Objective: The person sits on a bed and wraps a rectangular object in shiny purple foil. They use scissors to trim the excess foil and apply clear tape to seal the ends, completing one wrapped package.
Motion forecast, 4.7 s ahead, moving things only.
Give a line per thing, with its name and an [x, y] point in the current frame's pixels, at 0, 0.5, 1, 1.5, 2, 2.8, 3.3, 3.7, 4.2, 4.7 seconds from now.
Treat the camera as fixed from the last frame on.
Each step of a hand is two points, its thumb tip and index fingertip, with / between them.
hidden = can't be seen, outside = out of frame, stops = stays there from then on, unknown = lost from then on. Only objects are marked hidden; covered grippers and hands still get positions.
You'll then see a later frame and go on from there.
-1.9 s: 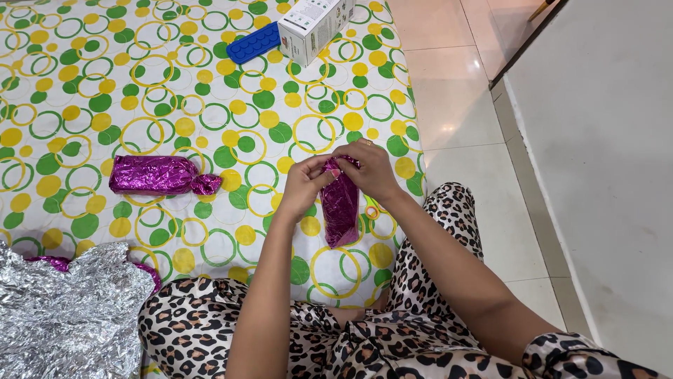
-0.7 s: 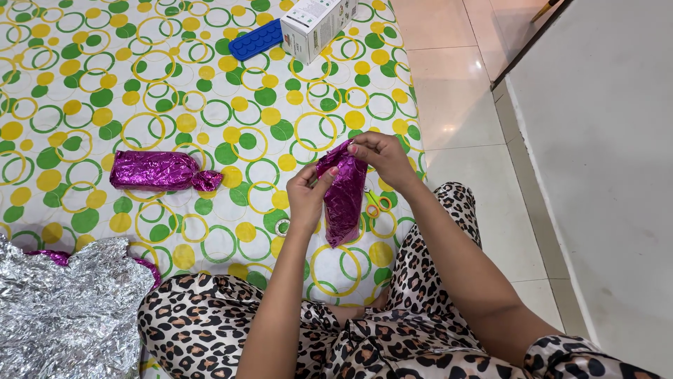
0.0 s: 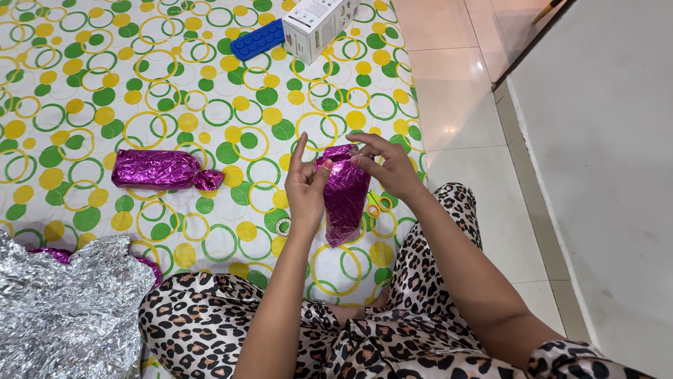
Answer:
left hand: [330, 165]/[305, 138] [336, 183]/[330, 157] [331, 174]/[331, 161] [331, 175]/[328, 157] [331, 172]/[328, 172] [324, 174]/[330, 161] [331, 180]/[338, 171] [340, 188]/[340, 173] [335, 183]/[338, 176] [329, 176]/[334, 175]
right hand: [351, 164]/[346, 140] [350, 174]/[339, 157] [354, 188]/[340, 156] [352, 173]/[343, 152] [351, 173]/[350, 167] [355, 164]/[344, 166] [355, 173]/[347, 167] [354, 182]/[346, 173] [352, 180]/[348, 174] [350, 174]/[351, 174]

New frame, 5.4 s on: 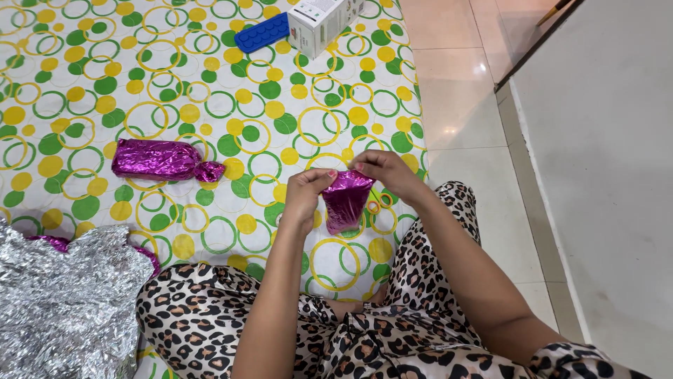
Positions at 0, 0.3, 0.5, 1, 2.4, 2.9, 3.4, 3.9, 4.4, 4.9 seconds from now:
purple foil-wrapped rectangular package: [346, 200] [344, 199] [342, 199] [335, 197] [346, 190] [334, 187] [317, 189] [346, 188] [344, 189] [339, 178]
left hand: [334, 176]/[338, 173] [330, 176]/[332, 165] [323, 173]/[327, 167] [315, 169]/[318, 158] [350, 194]/[336, 169] [358, 184]/[313, 169] [337, 194]/[311, 168] [331, 219]/[312, 184] [324, 223]/[315, 194] [324, 216]/[309, 187]
right hand: [358, 167]/[354, 172] [358, 162]/[352, 169] [357, 160]/[351, 170] [352, 158]/[347, 155] [346, 193]/[349, 166] [339, 196]/[346, 174] [326, 202]/[331, 182] [324, 211]/[321, 196] [323, 215]/[312, 202] [327, 212]/[318, 202]

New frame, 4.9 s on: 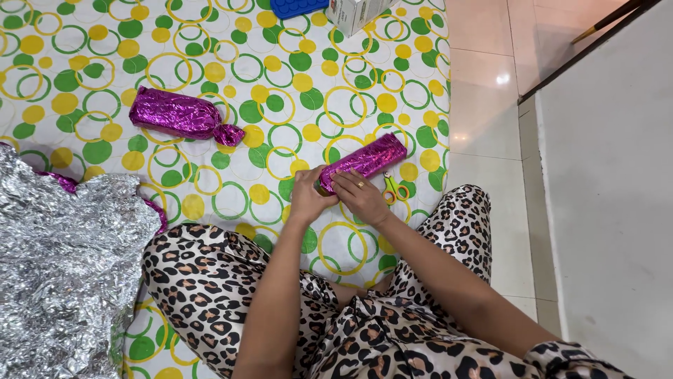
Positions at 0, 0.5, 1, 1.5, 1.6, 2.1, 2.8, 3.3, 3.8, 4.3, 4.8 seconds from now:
purple foil-wrapped rectangular package: [364, 162] [358, 145] [343, 133] [337, 135] stops
small yellow-green scissors: [392, 188] [384, 166] [389, 175] [386, 175] [385, 174] [378, 171] stops
small roll of clear tape: [295, 195] [295, 195] [295, 195] [295, 195] [296, 194] [302, 191] [328, 177] [323, 173] [324, 182] [322, 185] [328, 194]
left hand: [337, 198]/[328, 167] [356, 188]/[331, 169] [350, 179]/[320, 164] [338, 173]/[287, 164] [301, 171]/[275, 162] [297, 191]/[290, 191] [326, 182]/[328, 176] [332, 186]/[329, 178] [341, 191]/[329, 187] [331, 181]/[320, 190] [340, 194]/[344, 188]
right hand: [342, 195]/[334, 183] [383, 176]/[388, 155] [386, 187]/[389, 174] [384, 183]/[386, 173] [384, 182]/[387, 172] [357, 184]/[356, 174] [343, 176]/[337, 161] [336, 180]/[334, 169] [341, 177]/[340, 172] [360, 160]/[362, 157] [362, 174]/[365, 171]

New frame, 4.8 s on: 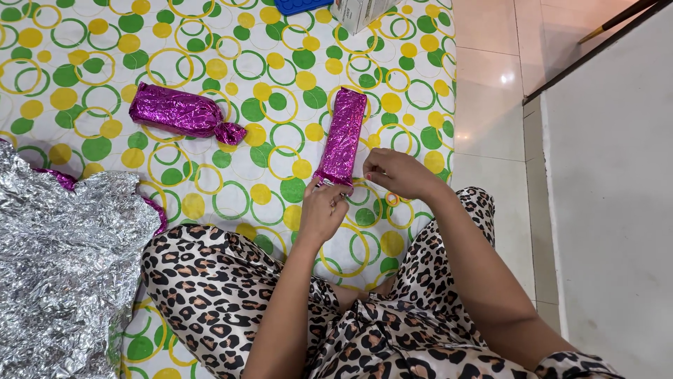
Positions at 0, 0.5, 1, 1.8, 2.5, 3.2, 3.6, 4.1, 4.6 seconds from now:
small yellow-green scissors: [393, 197] [393, 197] [393, 197] [393, 197] [393, 185] [395, 206] [383, 209] [395, 200] [396, 160]
small roll of clear tape: [333, 198] [346, 200] [350, 215] [354, 215] [352, 211] [347, 203] [351, 204] hidden hidden
left hand: [345, 197]/[349, 191] [365, 200]/[362, 200] [350, 191]/[367, 190] [363, 206]/[372, 197] [363, 179]/[371, 181] [354, 172]/[363, 175] [362, 178]/[370, 180] [351, 169]/[357, 172] [348, 181]/[355, 182]
right hand: [368, 178]/[371, 176] [377, 185]/[379, 186] [384, 180]/[383, 184] [382, 190]/[391, 187] [390, 199]/[405, 193] [400, 226]/[392, 206] [385, 225]/[379, 209] [400, 209]/[399, 201] [383, 183]/[390, 185]

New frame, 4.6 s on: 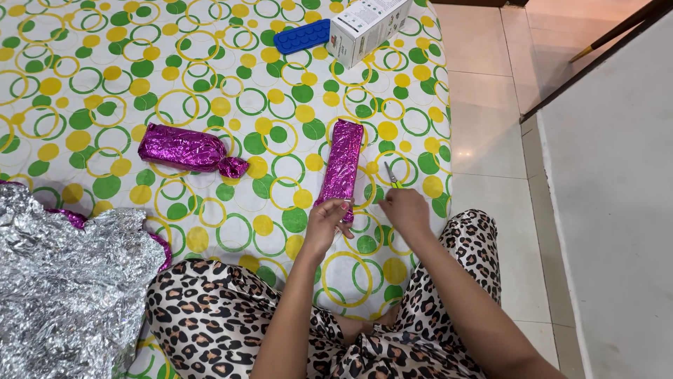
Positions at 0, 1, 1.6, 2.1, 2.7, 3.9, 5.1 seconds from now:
purple foil-wrapped rectangular package: [342, 168] [342, 168] [339, 172] [347, 180] [351, 186] [345, 199] [349, 199]
small yellow-green scissors: [393, 181] hidden hidden hidden [410, 198] stops
left hand: [346, 205]/[353, 205] [314, 194]/[298, 193] [333, 204]/[325, 210] [335, 214]/[334, 209] [333, 217]/[335, 216] [317, 216]/[319, 221] [326, 219]/[328, 222]
right hand: [381, 204]/[389, 206] [370, 181]/[368, 180] [370, 182]/[369, 179] [364, 185]/[361, 180] [363, 194]/[364, 191] [331, 189]/[331, 190] [326, 181]/[324, 173]

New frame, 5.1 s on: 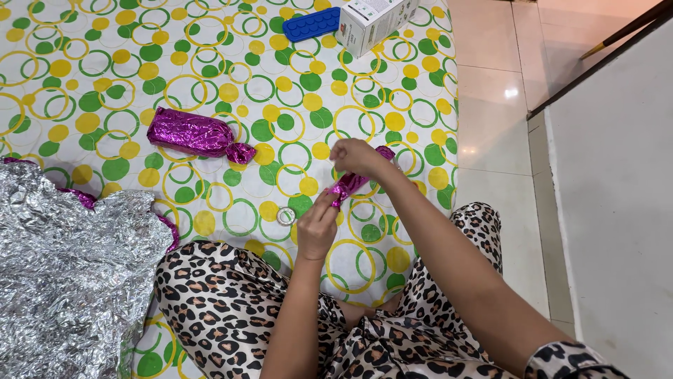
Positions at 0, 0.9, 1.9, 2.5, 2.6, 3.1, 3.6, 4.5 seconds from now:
left hand: [331, 204]/[333, 207] [322, 200]/[326, 201] [334, 179]/[332, 166] [340, 180]/[334, 170] [340, 180]/[332, 170] [334, 177]/[328, 182] [337, 177]/[330, 178] [346, 181]/[345, 177]
right hand: [332, 168]/[330, 160] [335, 202]/[327, 168] [369, 168]/[364, 168] [367, 165]/[372, 161] [367, 165]/[374, 161] [368, 174]/[363, 167] [358, 178]/[350, 157] [362, 165]/[360, 158]

